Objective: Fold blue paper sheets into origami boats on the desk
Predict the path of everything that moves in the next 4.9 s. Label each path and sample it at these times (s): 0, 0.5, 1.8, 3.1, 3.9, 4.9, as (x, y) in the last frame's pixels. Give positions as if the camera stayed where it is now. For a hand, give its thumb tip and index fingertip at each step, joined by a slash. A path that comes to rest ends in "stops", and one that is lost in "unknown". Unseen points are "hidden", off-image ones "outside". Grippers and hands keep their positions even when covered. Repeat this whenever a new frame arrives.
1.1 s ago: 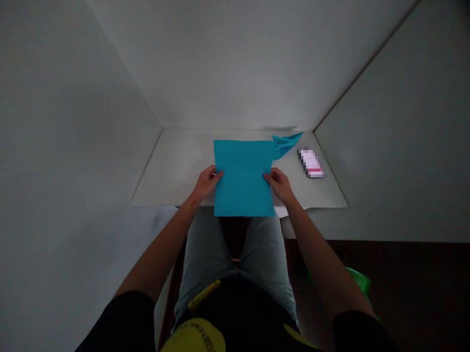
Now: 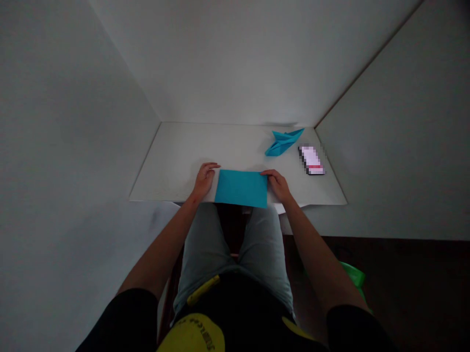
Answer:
left hand: (216, 172)/(221, 169) (243, 189)/(246, 176) (239, 203)/(241, 187) (238, 196)/(241, 187) (226, 200)/(229, 197) (222, 204)/(228, 194)
right hand: (268, 176)/(262, 176) (255, 184)/(251, 183) (248, 202)/(246, 188) (247, 199)/(245, 184) (261, 203)/(254, 198) (260, 197)/(253, 191)

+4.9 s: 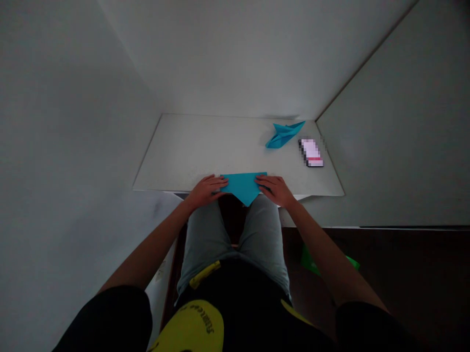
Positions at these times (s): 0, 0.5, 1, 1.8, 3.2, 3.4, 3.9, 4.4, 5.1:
blue paper sheet / origami boat: (245, 187) (244, 189) (244, 189) (247, 188) (246, 168) (245, 167) (244, 167) stops
left hand: (223, 194)/(229, 185) (227, 184)/(226, 173) (226, 184)/(223, 173) (223, 187)/(231, 183) (231, 174)/(225, 169) stops
right hand: (260, 187)/(253, 182) (263, 196)/(256, 186) (264, 193)/(259, 189) (268, 182)/(262, 180) (264, 174)/(266, 173) (265, 173)/(264, 172) (260, 177)/(260, 170) (261, 177)/(262, 170) (254, 168)/(253, 162)

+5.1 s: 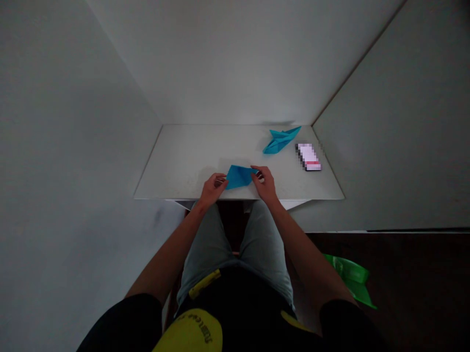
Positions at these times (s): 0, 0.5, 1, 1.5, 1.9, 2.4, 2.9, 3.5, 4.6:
blue paper sheet / origami boat: (239, 176) (234, 184) (238, 185) (239, 193) (241, 181) (244, 181) (240, 175) stops
left hand: (229, 181)/(225, 178) (225, 188)/(228, 181) (229, 183)/(232, 175) (230, 202)/(238, 190) (232, 178)/(234, 175) (239, 183)/(238, 175) (241, 186)/(237, 182) (242, 189)/(240, 175) (236, 181)/(237, 177)
right hand: (252, 174)/(250, 168) (245, 188)/(240, 183) (248, 184)/(243, 177) (246, 203)/(241, 190) (253, 178)/(250, 177) (251, 177)/(252, 173) (237, 182)/(241, 175) (239, 183)/(237, 172) (250, 179)/(246, 177)

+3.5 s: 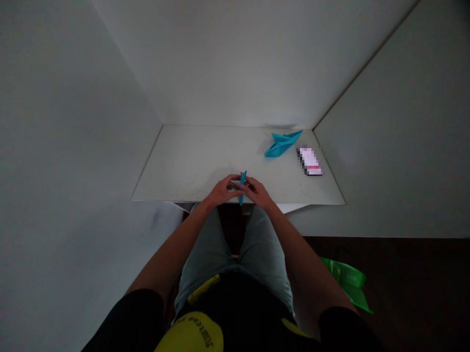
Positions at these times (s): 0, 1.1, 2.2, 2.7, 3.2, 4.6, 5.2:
blue paper sheet / origami boat: (242, 184) (242, 180) (241, 174) (240, 181) (236, 178) (262, 139) (262, 139)
left hand: (243, 192)/(241, 178) (237, 184)/(238, 180) (221, 168)/(220, 174) (235, 180)/(231, 180) (219, 165)/(222, 172) (215, 170)/(218, 173) (228, 153)/(230, 156)
right hand: (241, 186)/(238, 175) (252, 182)/(247, 180) (258, 175)/(261, 176) (247, 183)/(252, 180) (257, 175)/(252, 184) (266, 164)/(266, 163) (267, 156)/(267, 155)

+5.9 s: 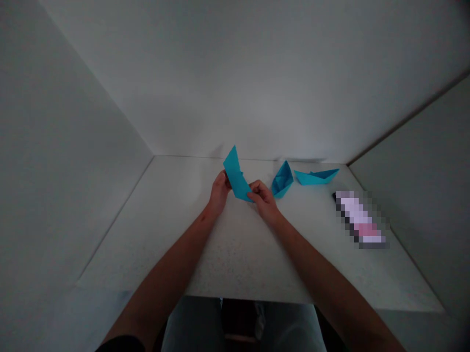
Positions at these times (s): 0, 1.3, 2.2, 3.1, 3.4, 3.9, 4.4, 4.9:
blue paper sheet / origami boat: (237, 177) (251, 196) (249, 185) (243, 189) (247, 191) (242, 190) (252, 197) (255, 201)
left hand: (222, 174)/(234, 171) (246, 186)/(243, 175) (246, 190)/(242, 171) (232, 177)/(237, 170) (239, 181)/(243, 174) (229, 174)/(229, 188) (243, 187)/(246, 177) (246, 187)/(251, 178)
right hand: (247, 191)/(251, 193) (257, 184)/(258, 190) (261, 185)/(254, 188) (236, 196)/(240, 182) (238, 192)/(248, 185) (253, 188)/(249, 183) (248, 186)/(255, 181) (261, 181)/(261, 186)

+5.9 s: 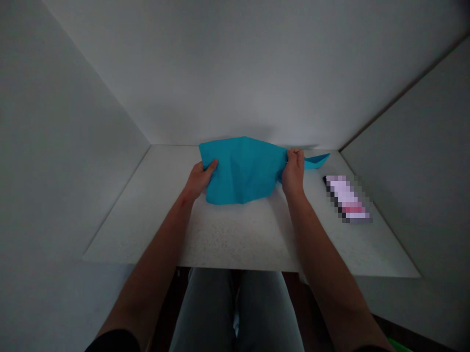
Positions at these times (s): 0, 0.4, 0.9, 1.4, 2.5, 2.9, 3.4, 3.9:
blue paper sheet / origami boat: (276, 163) (276, 163) (276, 163) (276, 163) (248, 177) (246, 188) (249, 189) (246, 191)
blue paper sheet / origami boat: (242, 170) (224, 192) (210, 209) (186, 216) (146, 203) stops
left hand: (217, 159)/(218, 162) (192, 178)/(188, 179) (213, 209)/(206, 190) (192, 193)/(179, 181) (242, 166)/(239, 161) (243, 166)/(241, 175) (240, 171)/(240, 167) (240, 169)/(238, 172)
right hand: (292, 148)/(288, 156) (271, 152)/(274, 152) (218, 211)/(215, 190) (222, 202)/(219, 200) (257, 172)/(259, 172) (248, 175)/(249, 171) (248, 174)/(253, 176) (248, 178)/(250, 178)

